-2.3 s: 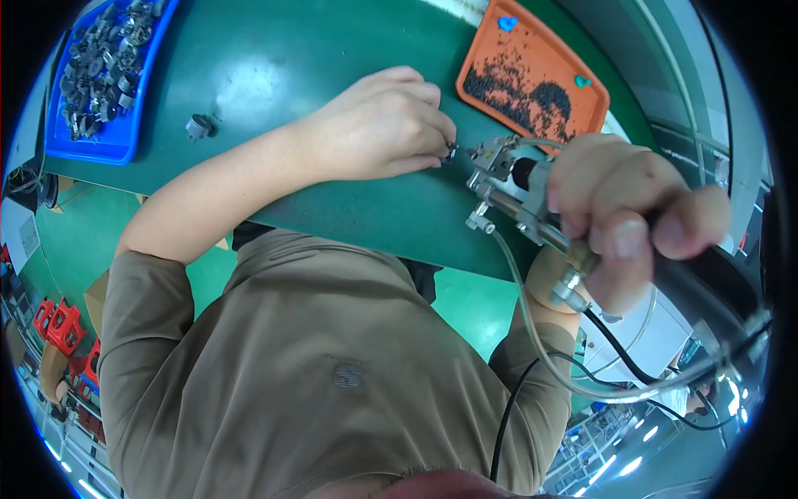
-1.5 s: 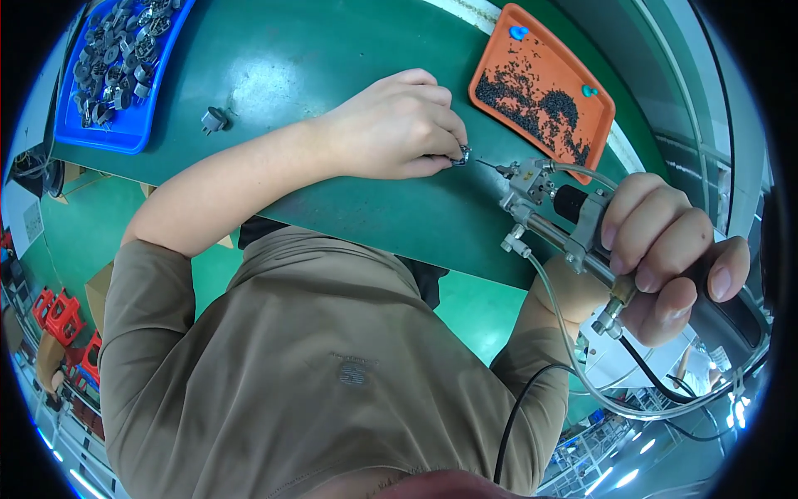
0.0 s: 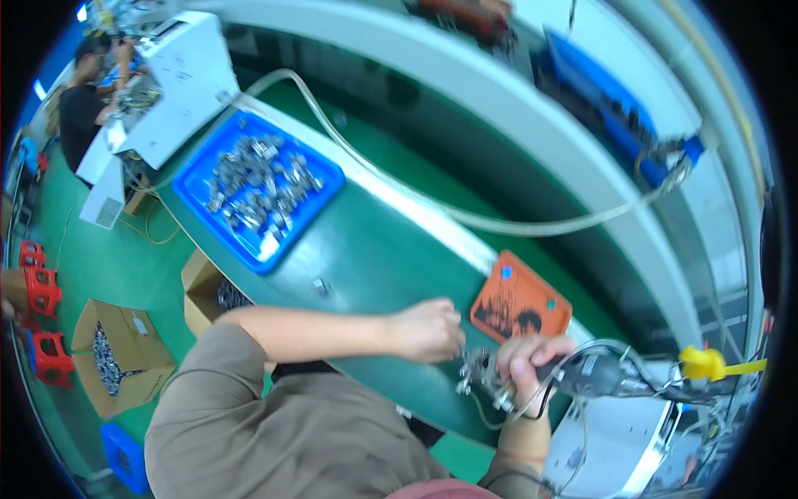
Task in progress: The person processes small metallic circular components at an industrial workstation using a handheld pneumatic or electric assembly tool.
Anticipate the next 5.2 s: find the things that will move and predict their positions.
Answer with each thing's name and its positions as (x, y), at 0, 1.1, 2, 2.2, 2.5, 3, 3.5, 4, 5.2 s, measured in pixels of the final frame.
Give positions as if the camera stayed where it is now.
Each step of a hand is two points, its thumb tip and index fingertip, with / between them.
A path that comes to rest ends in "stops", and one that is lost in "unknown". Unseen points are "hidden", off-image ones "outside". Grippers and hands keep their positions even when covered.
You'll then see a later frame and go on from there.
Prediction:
pneumatic screwdriver: (549, 372) (564, 376) (577, 392) (576, 374) (551, 352) (543, 351) (540, 345) (529, 345) (521, 346)
small round metal component: (320, 287) (321, 291) (440, 337) (437, 334) (443, 337) (448, 338) stops
left hand: (447, 358)/(443, 352) (309, 297)/(332, 288) (437, 349)/(455, 338) (435, 349)/(457, 330) (433, 347)/(469, 333) (436, 342)/(443, 328) (434, 341)/(434, 332) (440, 341)/(446, 336) (441, 341)/(446, 335)
right hand: (510, 367)/(541, 360) (567, 379)/(597, 369) (558, 389)/(591, 381) (583, 382)/(612, 366) (579, 369)/(596, 344) (547, 379)/(572, 356) (542, 376)/(565, 348) (537, 376)/(557, 346) (538, 377)/(554, 348)

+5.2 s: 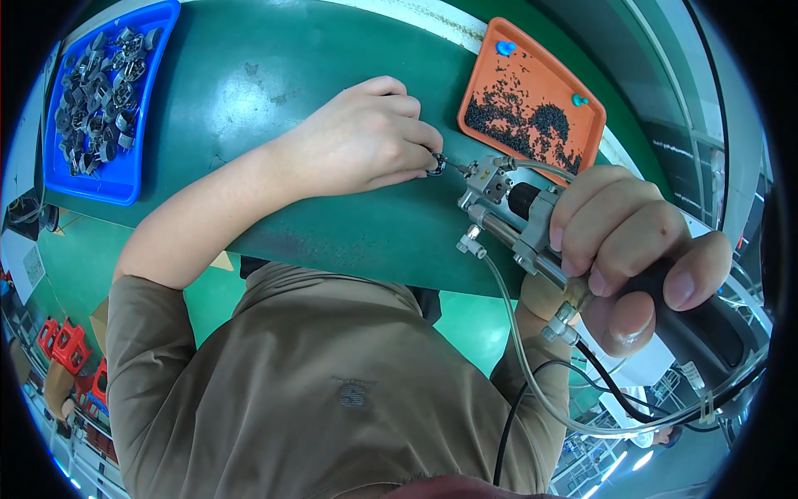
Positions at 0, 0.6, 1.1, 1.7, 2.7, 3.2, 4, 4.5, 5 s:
pneumatic screwdriver: (598, 249) (589, 244) (582, 234) (644, 270) (578, 252) (576, 255) (680, 322) (683, 309) (625, 277)
small round metal component: hidden hidden hidden hidden hidden hidden hidden outside (445, 174)
left hand: (419, 174)/(424, 162) (418, 173)/(425, 163) (418, 174)/(425, 162) (418, 172)/(427, 161) (418, 173)/(426, 162) (423, 170)/(425, 160) (178, 11)/outside outside (426, 185)/(427, 172)
right hand: (629, 346)/(681, 295) (623, 342)/(671, 295) (630, 315)/(669, 283) (704, 374)/(740, 346) (622, 355)/(671, 317) (609, 357)/(658, 330) (670, 364)/(721, 338) (692, 357)/(740, 331) (640, 338)/(696, 317)

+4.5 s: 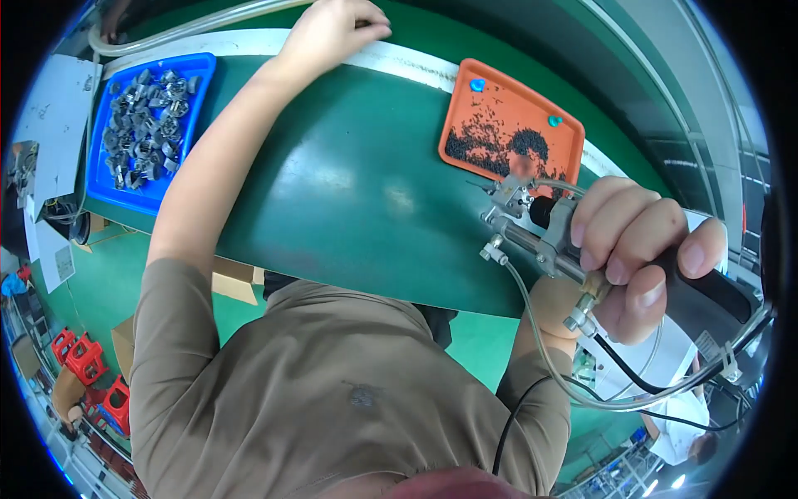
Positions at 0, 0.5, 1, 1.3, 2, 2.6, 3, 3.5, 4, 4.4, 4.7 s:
pneumatic screwdriver: (614, 247) (542, 229) (519, 224) (514, 222) (573, 235) (513, 232) (505, 234) (491, 219) (644, 334) (674, 353) (670, 331)
small round metal component: (365, 22) (428, 197) (428, 195) (427, 194) (426, 196) (427, 195) (428, 191) (429, 187) (410, 173) (147, 104) hidden
small round metal component: hidden hidden hidden hidden hidden hidden hidden hidden (109, 48) (132, 36) (150, 28)
left hand: (383, 31)/(379, 23) (419, 211)/(420, 200) (417, 208)/(417, 197) (416, 206)/(416, 194) (416, 204)/(421, 196) (419, 207)/(423, 199) unknown
right hand: (645, 295)/(694, 250) (571, 280)/(614, 240) (547, 274)/(585, 238) (533, 262)/(572, 231) (638, 295)/(667, 264) (555, 301)/(582, 260) (539, 304)/(566, 264) (504, 273)/(548, 242) (662, 373)/(702, 335) (669, 366)/(713, 324) (644, 332)/(695, 306)

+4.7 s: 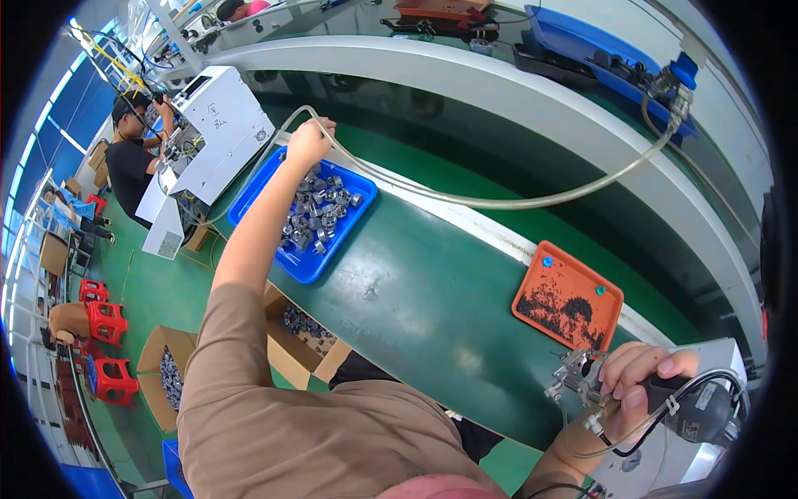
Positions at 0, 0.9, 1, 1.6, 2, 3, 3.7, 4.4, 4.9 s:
pneumatic screwdriver: (642, 389) (614, 364) (582, 341) (554, 327) (548, 327) (547, 327) (572, 355) (586, 340) (582, 337)
small round metal component: (329, 131) (471, 275) (475, 282) (498, 324) (497, 323) (494, 322) (504, 329) (503, 322) (495, 323)
left hand: (330, 130)/(332, 123) (478, 291)/(471, 282) (478, 328)/(475, 318) (488, 344)/(494, 336) (488, 343)/(494, 336) (488, 342)/(493, 336) (501, 350)/(507, 343) (487, 351)/(494, 339) (486, 342)/(491, 337)
right hand: (620, 391)/(663, 370) (639, 401)/(649, 373) (607, 379)/(629, 329) (575, 349)/(584, 318) (569, 350)/(577, 322) (566, 351)/(573, 321) (594, 404)/(605, 364) (616, 373)/(617, 335) (623, 384)/(618, 322)

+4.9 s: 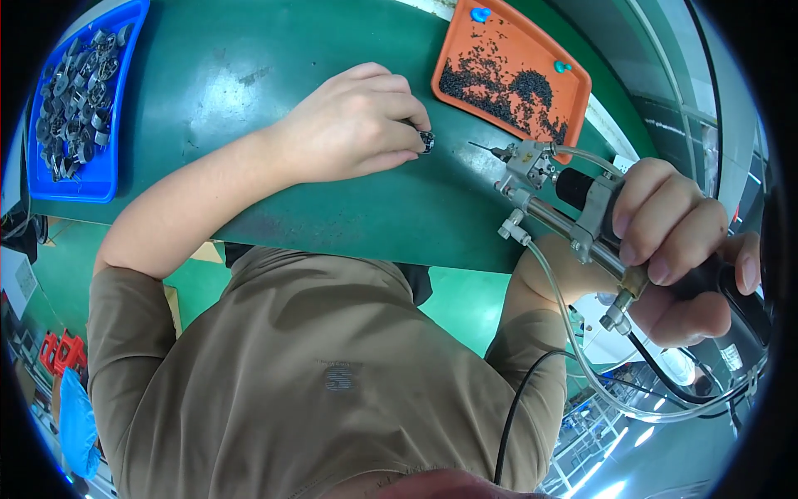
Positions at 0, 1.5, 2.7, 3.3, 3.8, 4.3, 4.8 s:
pneumatic screwdriver: (642, 227) (648, 255) (577, 226) (634, 291) (723, 332) (719, 321) (706, 321)
small round metal component: (425, 141) (425, 143) (429, 141) (425, 148) (389, 73) (73, 113) hidden
left hand: (403, 153)/(409, 144) (404, 154)/(415, 145) (407, 155)/(416, 142) (408, 162)/(415, 151) (372, 85)/(377, 75) (76, 107)/(71, 108) (87, 101)/(84, 95)
right hand: (696, 375)/(743, 303) (703, 377)/(742, 338) (631, 352)/(662, 294) (626, 346)/(684, 296) unknown

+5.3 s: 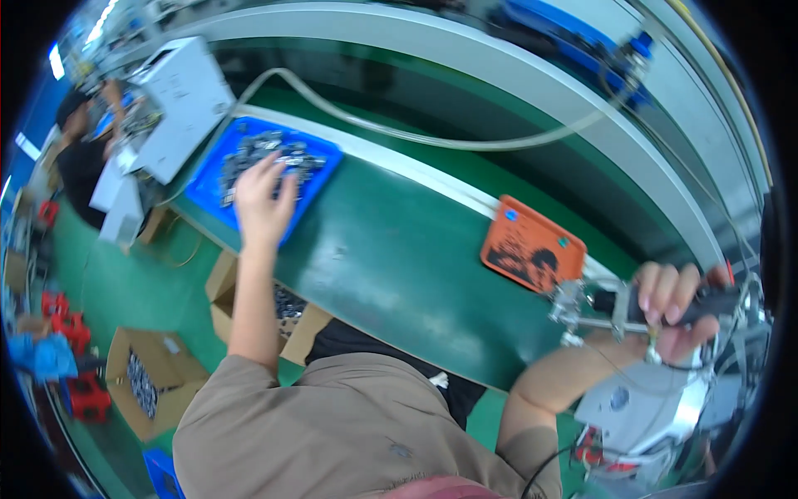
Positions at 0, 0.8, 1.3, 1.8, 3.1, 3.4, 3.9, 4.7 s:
pneumatic screwdriver: (651, 306) (639, 284) (655, 301) (645, 252) (638, 238) (653, 258) (656, 297) (641, 273)
right hand: (712, 342)/(723, 255) (682, 282)/(683, 223) (663, 293)/(674, 236) (624, 253)/(663, 191) (627, 241)/(650, 200) (648, 265)/(672, 218) (687, 302)/(687, 229) (639, 280)/(637, 218)

